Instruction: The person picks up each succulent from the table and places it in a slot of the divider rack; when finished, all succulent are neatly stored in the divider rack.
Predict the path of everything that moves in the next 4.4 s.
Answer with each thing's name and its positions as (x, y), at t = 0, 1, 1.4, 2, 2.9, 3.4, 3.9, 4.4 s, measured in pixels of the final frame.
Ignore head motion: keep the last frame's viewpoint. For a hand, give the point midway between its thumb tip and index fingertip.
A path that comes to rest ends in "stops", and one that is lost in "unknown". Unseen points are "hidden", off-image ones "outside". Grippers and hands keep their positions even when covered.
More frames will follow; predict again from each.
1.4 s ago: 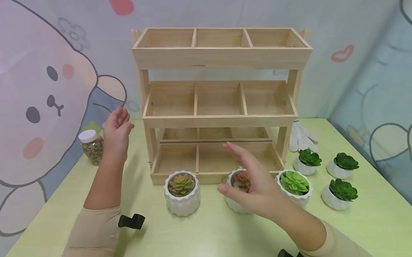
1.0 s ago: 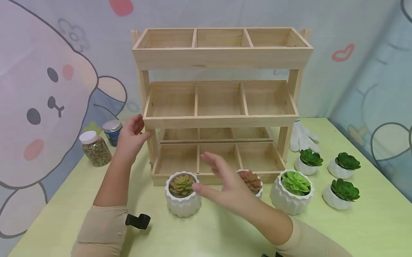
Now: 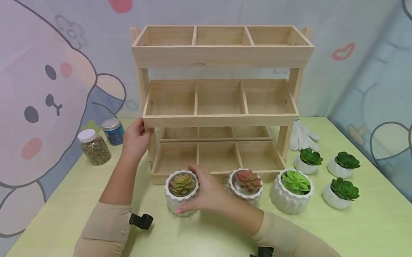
olive-green succulent in ribbed white pot: (182, 193) (182, 192) (177, 178) (168, 154) (176, 153) stops
right hand: (182, 184) (180, 180) (175, 167) (167, 145) (177, 145) (174, 148) (174, 147) (179, 147)

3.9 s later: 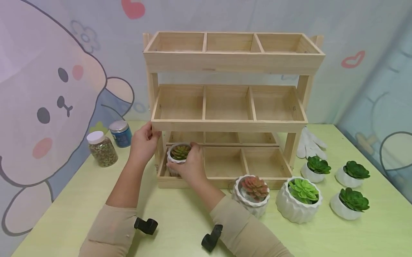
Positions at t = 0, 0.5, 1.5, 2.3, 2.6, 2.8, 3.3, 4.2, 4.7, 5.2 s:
red succulent in ribbed white pot: (252, 195) (252, 195) (252, 195) (251, 197) (251, 197) (251, 197) (252, 197) (232, 167) (226, 153) (225, 154)
right hand: (180, 151) (186, 151) (237, 172) (244, 183) (244, 186) (244, 187) (244, 185) (227, 159) (221, 147) (219, 147)

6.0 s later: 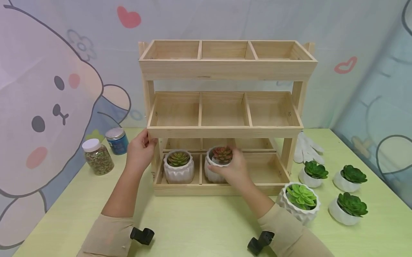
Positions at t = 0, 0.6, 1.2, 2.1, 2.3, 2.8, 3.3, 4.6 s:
lime-green succulent in ribbed white pot: (299, 202) (299, 202) (299, 202) (299, 202) (299, 202) (300, 206) (299, 205) (275, 162)
right hand: (215, 155) (215, 157) (219, 154) (279, 173) (285, 176) (290, 189) (288, 192) (265, 153)

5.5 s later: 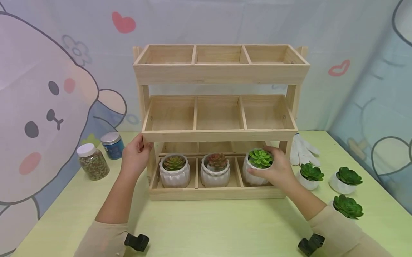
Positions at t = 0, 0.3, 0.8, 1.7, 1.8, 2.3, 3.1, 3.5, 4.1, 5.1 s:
dark green succulent in small white pot: (346, 208) (346, 208) (346, 208) (346, 208) (346, 208) (346, 208) (346, 208) (346, 208) (350, 212) (341, 198)
right hand: (251, 157) (251, 159) (251, 159) (262, 162) (266, 163) (302, 162) (332, 182) (332, 195) (332, 202) (317, 190)

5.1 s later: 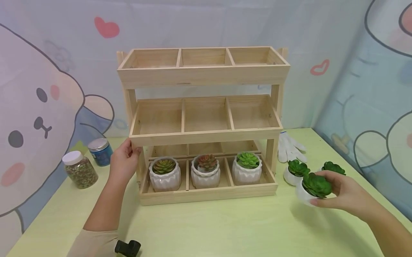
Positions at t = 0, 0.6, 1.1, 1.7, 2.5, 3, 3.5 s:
dark green succulent in small white pot: (313, 189) (270, 195) (234, 199) (192, 200) (160, 169) (148, 131) (155, 114)
right hand: (303, 185) (265, 191) (230, 194) (192, 196) (163, 168) (151, 134) (156, 116)

